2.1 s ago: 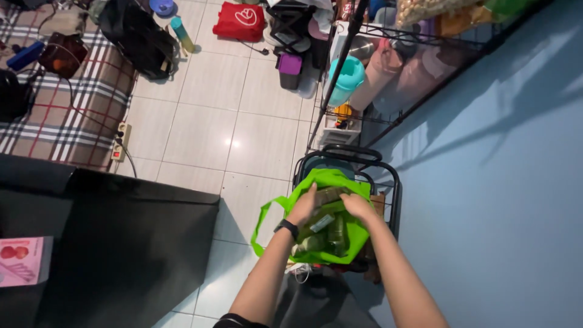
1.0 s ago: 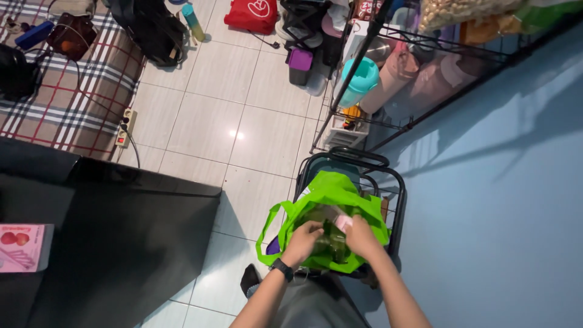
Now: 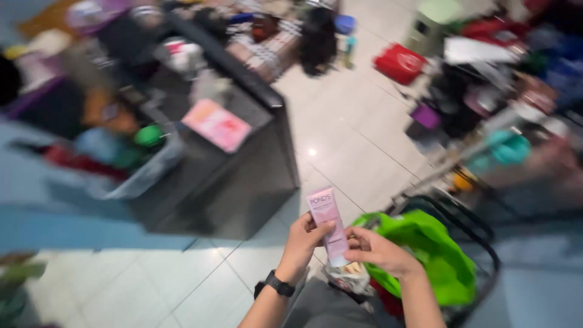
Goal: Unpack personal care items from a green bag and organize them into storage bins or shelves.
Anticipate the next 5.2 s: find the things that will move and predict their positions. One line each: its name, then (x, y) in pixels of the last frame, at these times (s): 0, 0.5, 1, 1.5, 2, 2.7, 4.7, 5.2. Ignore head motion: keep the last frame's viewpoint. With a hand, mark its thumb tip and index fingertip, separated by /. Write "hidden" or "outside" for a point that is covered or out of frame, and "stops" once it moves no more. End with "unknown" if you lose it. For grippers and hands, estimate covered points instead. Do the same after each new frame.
pink Pond's tube: (328, 226) (100, 321) outside outside outside outside hidden hidden
left hand: (329, 223)/(330, 217) outside/(81, 317) outside outside outside outside outside outside
right hand: (346, 257)/(338, 243) outside/(131, 310) outside outside outside outside outside outside

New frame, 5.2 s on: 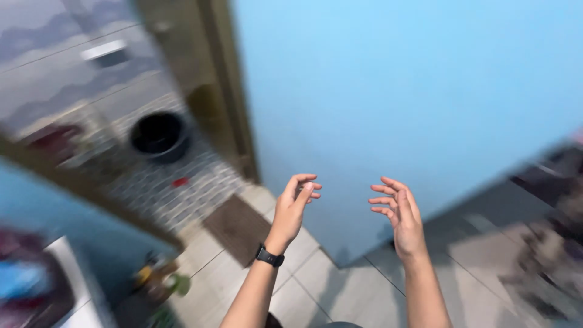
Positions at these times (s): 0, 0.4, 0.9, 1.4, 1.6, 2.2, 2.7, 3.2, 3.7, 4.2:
green fabric bag: hidden (509, 134) (509, 134) (509, 134) (509, 134) (496, 126) (495, 129) (495, 129) (517, 111) (521, 109)
dark green pump bottle: hidden hidden hidden hidden hidden (502, 132) (502, 132) (501, 133) (533, 115) (530, 116)
left hand: (311, 183)/(316, 177) (438, 146)/(442, 147) (517, 114)/(514, 120) (520, 106)/(512, 110) (525, 102)/(516, 105) (525, 101)/(527, 99) (508, 112)/(509, 112) (500, 115)/(502, 115) (538, 83)/(549, 82) (527, 82)/(540, 80)
right hand: (405, 188)/(385, 178) (498, 187)/(481, 174) (555, 163)/(542, 158) (574, 136)/(565, 135) (580, 129)/(570, 130) (518, 126)/(518, 126) (512, 126)/(519, 128) (511, 129)/(519, 130) (548, 102)/(552, 101) (544, 105)/(545, 107)

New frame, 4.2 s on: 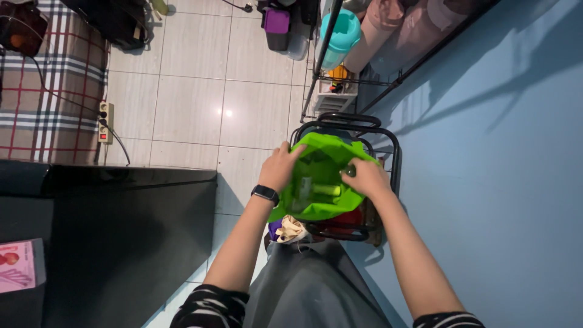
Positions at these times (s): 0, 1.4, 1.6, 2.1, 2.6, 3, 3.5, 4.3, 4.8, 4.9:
green fabric bag: (326, 178) (330, 193) (330, 193) (330, 193) (330, 193) (330, 193) (330, 193) (330, 193) hidden hidden
dark green pump bottle: (349, 171) (258, 205) (254, 207) (253, 211) (264, 208) (270, 212) (266, 219) outside outside outside
pale bottle with gold cap: hidden hidden hidden (322, 199) (328, 197) (325, 206) (316, 217) outside outside outside
left hand: (288, 165)/(304, 146) (262, 209)/(258, 201) (257, 211)/(252, 203) (257, 215)/(253, 207) (268, 213)/(264, 205) (273, 215)/(270, 207) (267, 224)/(265, 217) outside outside outside
right hand: (341, 176)/(351, 165) (318, 215)/(312, 206) (331, 215)/(323, 203) (330, 205)/(325, 197) (324, 202)/(329, 199) (322, 214)/(322, 206) (318, 226)/(308, 211) outside outside outside

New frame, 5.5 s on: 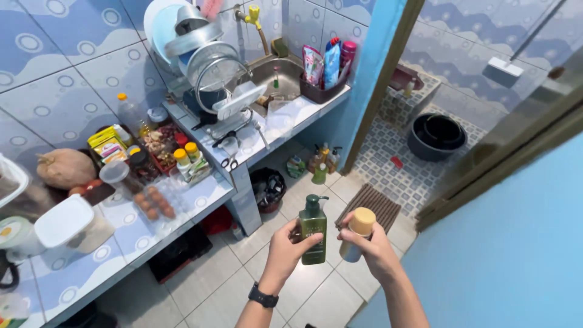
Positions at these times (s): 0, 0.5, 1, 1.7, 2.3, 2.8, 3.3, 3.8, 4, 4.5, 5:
dark green pump bottle: (312, 233) (289, 134) (286, 112) (294, 114) (286, 130) (284, 131) (282, 115) stops
pale bottle with gold cap: (357, 234) (319, 164) (313, 140) (317, 139) (305, 152) (300, 153) (304, 120) (311, 115) (306, 103) (281, 113) (293, 120)
blue Molto pouch: (332, 65) (332, 65) (332, 65) (332, 65) (284, 99) (284, 96) (287, 105) (290, 106) (286, 91) (274, 95) (275, 97)
pink and maroon refill pouch: (312, 67) (312, 67) (312, 67) (262, 95) (273, 108) (264, 93) (269, 91) (265, 88) (266, 89) (268, 85) (265, 80)
left hand: (319, 236)/(316, 225) (304, 163)/(300, 156) (301, 145)/(298, 136) (288, 123)/(286, 120) (285, 115)/(286, 116) (289, 124)/(286, 126) (273, 127)/(279, 119) (274, 130)/(275, 126) (275, 130)/(276, 126) (274, 133)/(273, 129) (273, 126)/(272, 120)
right hand: (345, 235)/(345, 224) (303, 156)/(310, 151) (299, 139)/(309, 134) (303, 138)/(314, 132) (292, 152)/(302, 145) (290, 156)/(299, 147) (295, 120)/(307, 124) (305, 117)/(311, 116) (300, 108)/(304, 107) (280, 118)/(283, 115) (280, 116)/(282, 120)

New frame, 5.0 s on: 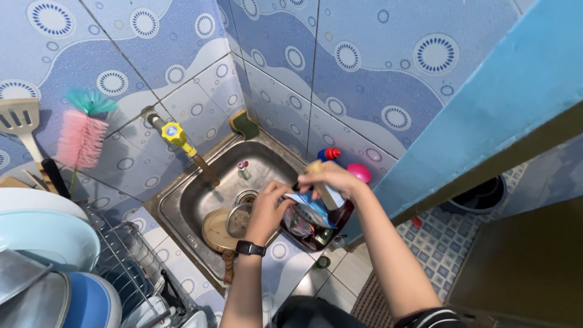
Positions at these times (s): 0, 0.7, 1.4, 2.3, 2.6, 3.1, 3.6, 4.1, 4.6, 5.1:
dark green pump bottle: (323, 236) (323, 236) (323, 236) hidden hidden hidden (324, 234) (328, 233) (343, 237) (343, 237)
pale bottle with gold cap: (324, 185) (314, 180) (370, 193) (362, 210) (345, 208) (346, 212) (343, 213) (340, 226) (355, 229) (355, 229)
blue Molto pouch: (310, 209) (308, 223) (299, 216) (315, 197) stops
pink and maroon refill pouch: (297, 222) (292, 237) stops
black bottle with yellow band: hidden (307, 192) (341, 195) (343, 217) (342, 221) (349, 216) (357, 211) (365, 206) stops
left hand: (292, 203)/(291, 192) (288, 210)/(290, 204) (283, 190)/(282, 184) (320, 211)/(320, 218) (319, 208)/(321, 217) (323, 215)/(324, 212) (328, 243)/(319, 231) (330, 241)/(321, 228) (337, 249)/(329, 248) (386, 262)/(395, 263)
right hand: (303, 182)/(305, 181) (319, 185)/(321, 180) (357, 195)/(367, 178) (353, 213)/(357, 198) (347, 212)/(346, 204) (338, 213)/(347, 197) (341, 214)/(350, 198) (340, 231)/(341, 213) (381, 229)/(382, 216) (514, 312)/(506, 296)

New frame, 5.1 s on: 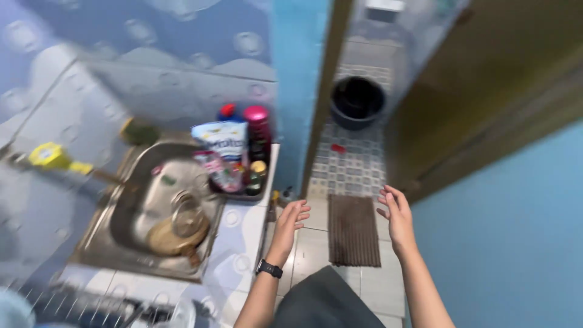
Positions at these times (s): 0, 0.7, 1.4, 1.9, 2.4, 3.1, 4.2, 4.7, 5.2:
left hand: (296, 206)/(306, 203) (464, 312)/(467, 299) outside outside outside unknown
right hand: (391, 194)/(385, 187) outside outside outside outside outside outside outside outside

